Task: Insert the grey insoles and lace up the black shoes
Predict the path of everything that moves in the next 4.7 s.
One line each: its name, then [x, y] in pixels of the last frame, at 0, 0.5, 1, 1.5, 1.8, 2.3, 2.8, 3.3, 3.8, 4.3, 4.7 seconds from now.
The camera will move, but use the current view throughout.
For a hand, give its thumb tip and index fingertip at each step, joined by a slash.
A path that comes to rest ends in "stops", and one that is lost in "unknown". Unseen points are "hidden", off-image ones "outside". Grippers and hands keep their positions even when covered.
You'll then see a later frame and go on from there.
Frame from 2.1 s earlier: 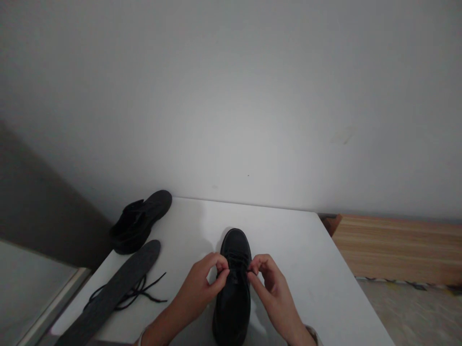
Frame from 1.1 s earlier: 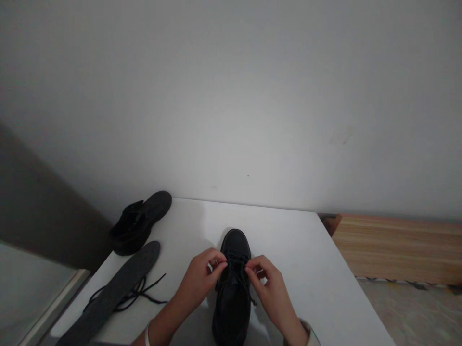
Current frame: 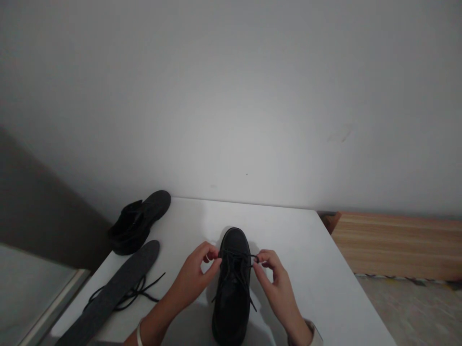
black shoelace: [236, 261] [236, 262] [237, 263] [235, 265] [235, 262] [235, 261] [235, 259] [236, 258] [235, 254] [236, 250] [234, 257]
left hand: [219, 260]/[218, 264] [221, 261]/[221, 265] [213, 254]/[220, 259] [220, 258]/[222, 272] [222, 257]/[227, 256] [221, 258]/[224, 258] [218, 255]/[219, 258] [220, 255]/[220, 256] [218, 251]/[220, 253] [201, 244]/[204, 249] [218, 254]/[217, 266]
right hand: [255, 264]/[255, 264] [251, 263]/[252, 263] [282, 258]/[274, 260] [256, 262]/[253, 270] [248, 261]/[247, 260] [249, 261]/[248, 261] [254, 260]/[252, 262] [253, 259]/[253, 257] [259, 253]/[258, 255] [284, 253]/[280, 258] [256, 257]/[254, 264]

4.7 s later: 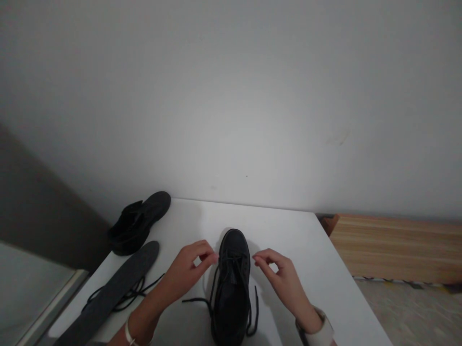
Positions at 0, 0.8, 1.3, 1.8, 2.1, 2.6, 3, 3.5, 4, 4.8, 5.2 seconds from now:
black shoelace: [234, 258] [236, 253] [237, 244] [234, 235] [188, 248] [145, 284] [182, 299] [158, 279] [144, 268] [138, 270] [138, 270]
left hand: [218, 254]/[217, 266] [224, 247]/[225, 247] [219, 243]/[221, 247] [182, 212]/[187, 214] [152, 200]/[164, 205] [133, 234]/[134, 234] [199, 316]/[194, 252] unknown
right hand: [256, 257]/[254, 264] [249, 253]/[248, 249] [260, 247]/[263, 251] [323, 230]/[314, 230] [266, 241]/[263, 240] [206, 271]/[203, 280] [191, 274]/[182, 280] [213, 273]/[206, 257] [247, 277]/[242, 268] [252, 286]/[241, 271] [242, 291]/[233, 294]

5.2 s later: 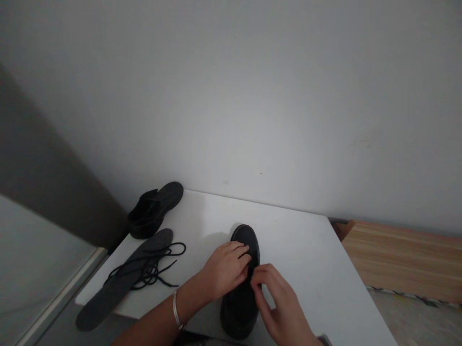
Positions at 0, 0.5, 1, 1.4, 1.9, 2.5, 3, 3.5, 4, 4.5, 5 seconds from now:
black shoe: [241, 283] [242, 279] [242, 279] [242, 279] [241, 280] [244, 281] [244, 281] [244, 281] [242, 280] [213, 247] [183, 223]
grey insole: hidden hidden hidden hidden hidden [246, 265] [179, 252] [160, 260] [156, 264] stops
left hand: [246, 267]/[250, 262] [250, 244]/[251, 243] [250, 244]/[252, 242] [249, 244]/[252, 242] [248, 242]/[252, 241] [220, 254]/[226, 262] [173, 254]/[174, 247] [156, 261]/[157, 250] [175, 270]/[176, 248] [172, 270]/[176, 250] [172, 270]/[173, 254]
right hand: [257, 285]/[248, 287] [242, 292]/[234, 297] [240, 283]/[233, 288] [241, 281]/[233, 286] [247, 280]/[236, 270] [280, 296]/[266, 284] [218, 327]/[210, 303] [265, 302]/[253, 297] [257, 271]/[260, 253] [231, 224]/[224, 223] [194, 201]/[196, 196]

